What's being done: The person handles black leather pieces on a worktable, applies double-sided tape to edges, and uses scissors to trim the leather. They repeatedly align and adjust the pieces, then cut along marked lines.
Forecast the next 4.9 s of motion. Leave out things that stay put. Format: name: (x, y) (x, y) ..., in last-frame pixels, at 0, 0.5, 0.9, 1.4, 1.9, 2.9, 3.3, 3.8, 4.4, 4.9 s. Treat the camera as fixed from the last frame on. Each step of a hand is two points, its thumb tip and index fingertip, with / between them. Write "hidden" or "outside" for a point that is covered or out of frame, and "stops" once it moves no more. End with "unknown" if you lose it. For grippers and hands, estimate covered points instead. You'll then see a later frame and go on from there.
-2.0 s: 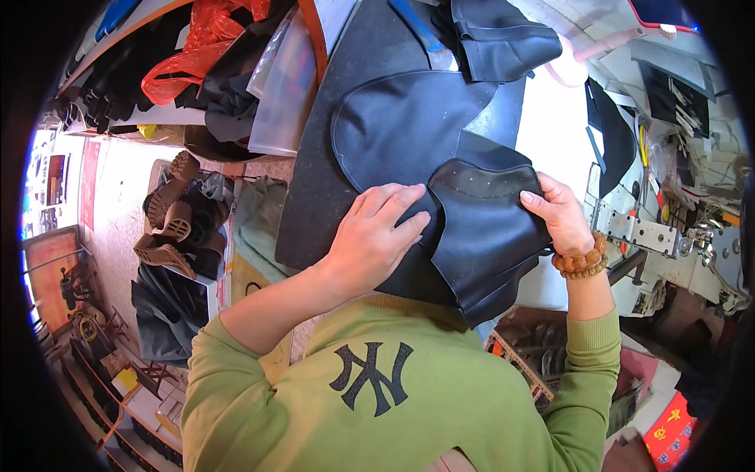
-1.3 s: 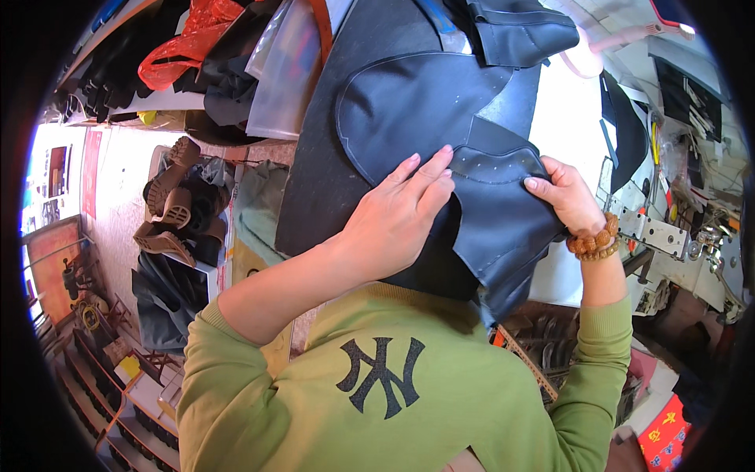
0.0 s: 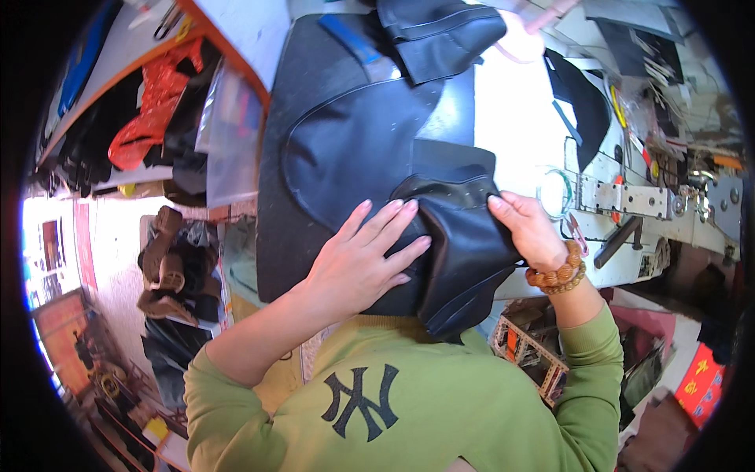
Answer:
black leather boot upper with dotted marks: (464, 251) (457, 260) (455, 262) (452, 259) (455, 263) (456, 262) (451, 264) (448, 264) stops
rounded black leather vamp with tongue: (356, 151) (356, 151) (356, 151) (356, 151) (356, 151) (356, 151) (356, 151) (356, 151) (356, 151) (367, 140)
left hand: (401, 279)/(425, 240) (396, 279)/(422, 244) (395, 277)/(421, 243) (398, 278)/(421, 244) (390, 276)/(420, 246) (395, 240)/(412, 218) (387, 235)/(405, 219) (380, 235)/(402, 221) (386, 250)/(421, 233) (378, 254)/(415, 238)
right hand: (489, 199)/(480, 212) (479, 217)/(475, 236) (479, 218)/(471, 237) (483, 216)/(475, 234) (481, 216)/(480, 237) (480, 210)/(474, 227) (479, 216)/(477, 230) (485, 187)/(473, 198) (483, 186)/(469, 190) (484, 182)/(477, 200)

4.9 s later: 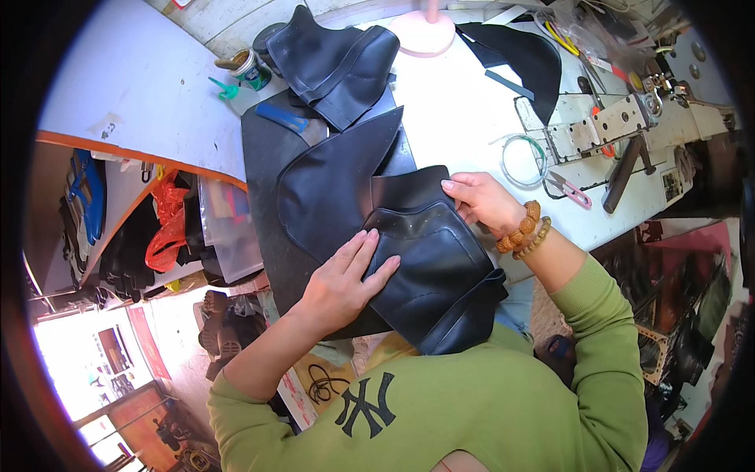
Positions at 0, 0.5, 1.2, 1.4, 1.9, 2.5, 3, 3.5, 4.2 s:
black leather boot upper with dotted marks: (433, 274) (435, 274) (477, 47) (477, 47) (477, 47) (477, 47) (477, 47) (477, 47) (478, 40)
rounded black leather vamp with tongue: (333, 189) (336, 184) (336, 184) (336, 184) (336, 184) (471, 166) (468, 168) (465, 170) (465, 175)
black leather boot upper with strap: (334, 67) (334, 67) (334, 67) (334, 67) (334, 67) (334, 67) (357, 64) (377, 90) (365, 86)
left hand: (368, 280)/(393, 257) (364, 272)/(388, 247) (385, 289)/(380, 239) (405, 274)/(374, 201) (395, 250)/(397, 203) (422, 131)/(404, 85) (317, 21)/(308, 19) (329, 67)/(311, 67) (495, 84)/(486, 62)
right hand: (444, 183)/(445, 201) (454, 230)/(456, 224) (521, 93)/(529, 78) (498, 190)/(503, 161) (506, 185)/(510, 161) (522, 202)/(529, 176) (527, 196)/(543, 172) (526, 197)/(542, 170) (529, 83)/(544, 77)

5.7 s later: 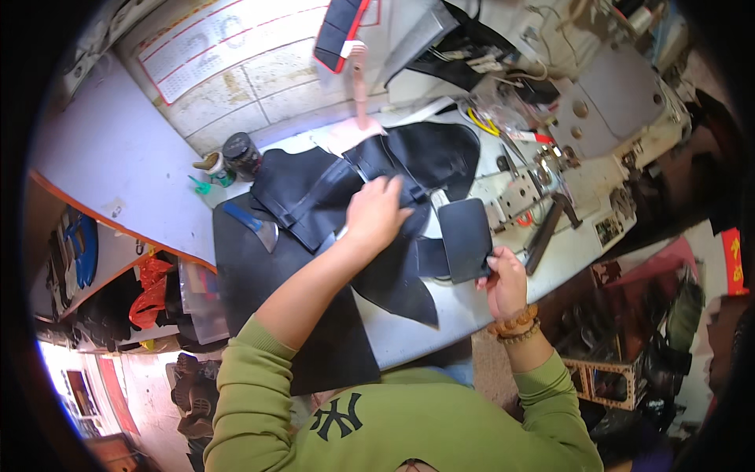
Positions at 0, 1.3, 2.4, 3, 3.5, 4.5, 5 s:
rounded black leather vamp with tongue: (395, 269) (398, 156) stops
small rectangular black leather piece: (465, 240) (318, 333) (336, 335) stops
thin roll of double-sided tape: hidden (443, 239) (341, 332) (340, 326) (339, 327) (371, 314) (373, 315)
left hand: (404, 213)/(396, 179) (300, 362)/(287, 338) (318, 356)/(310, 329) (318, 354)/(303, 324) (317, 352)/(302, 324) (335, 348)/(322, 309) (335, 343)/(319, 303)
right hand: (491, 256)/(488, 254) (452, 219)/(446, 207) (325, 309)/(330, 315) (320, 297)/(325, 306) (321, 297)/(325, 305) (338, 294)/(354, 295) (341, 295)/(353, 292)

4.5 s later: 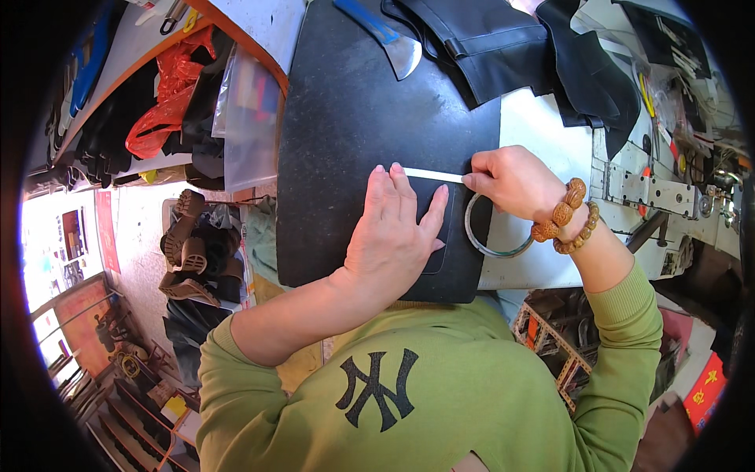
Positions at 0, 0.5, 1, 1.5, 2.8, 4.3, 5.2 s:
small rectangular black leather piece: (427, 227) (427, 227) (427, 235) (425, 193) (472, 180) (483, 219) (457, 186)
thin roll of double-sided tape: (499, 223) (497, 224) (487, 218) (547, 241) (587, 187) stops
large orange-handled scissors: hidden hidden hidden hidden (642, 192) (595, 186) (512, 284)
left hand: (424, 244)/(438, 189) (427, 238)/(438, 179) (444, 190)/(440, 180) (421, 133)/(427, 137) (491, 204)/(488, 183) (500, 317)/(504, 234) (486, 216)/(469, 127)
right hand: (469, 179)/(482, 187) (468, 180)/(481, 182) (470, 196)/(487, 193) (541, 196)/(539, 184) (642, 201)/(643, 197) (555, 218)/(569, 165) (483, 321)/(481, 259)

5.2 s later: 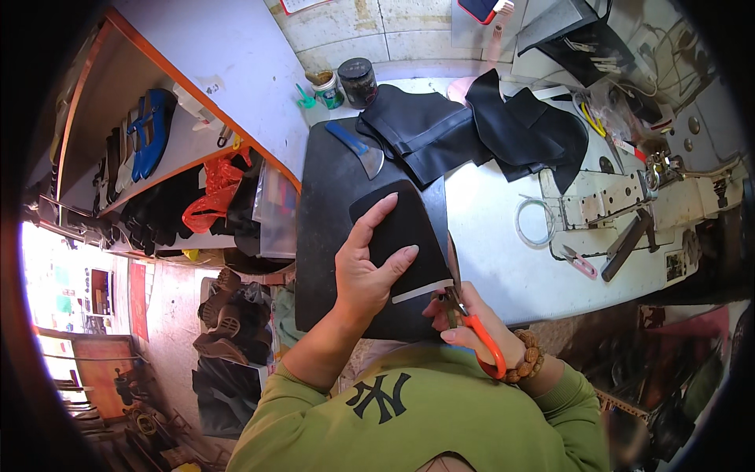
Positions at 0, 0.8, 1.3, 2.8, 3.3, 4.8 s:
small rectangular black leather piece: (403, 240) (400, 237) (408, 245) (412, 260) (408, 261) (383, 281)
left hand: (415, 251)/(392, 198) (413, 246)/(385, 195) (421, 255)/(400, 203) (421, 275)/(412, 224) (417, 274)/(408, 222) (380, 291)/(413, 266)
right hand: (440, 337)/(436, 292) (443, 329)/(443, 301) (440, 321)/(438, 288) (449, 312)/(433, 286) (443, 312)/(438, 293) (467, 329)/(451, 312)

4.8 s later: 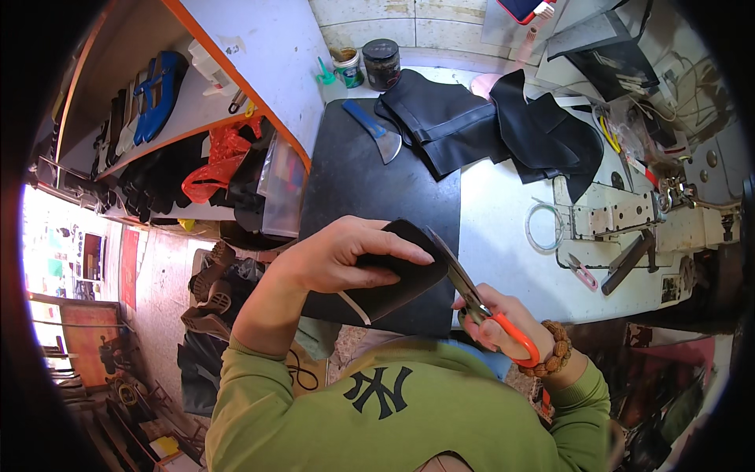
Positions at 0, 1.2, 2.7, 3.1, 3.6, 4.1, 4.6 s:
small rectangular black leather piece: (395, 271) (395, 283) (403, 233) (404, 231) (405, 229) (407, 229) (418, 246)
large orange-handled scissors: (478, 304) (474, 311) (462, 286) (457, 292) (460, 291) (460, 291) (465, 283)
left hand: (390, 282)/(429, 259) (391, 298)/(430, 274) (415, 236)/(398, 184) (413, 234)/(393, 181) (415, 230)/(394, 177) (416, 231)/(396, 179) (427, 250)/(415, 195)
right hand: (475, 328)/(457, 309) (469, 335)/(455, 318) (462, 312)/(445, 275) (444, 321)/(436, 289) (450, 312)/(435, 290) (452, 314)/(436, 287) (460, 309)/(438, 276)

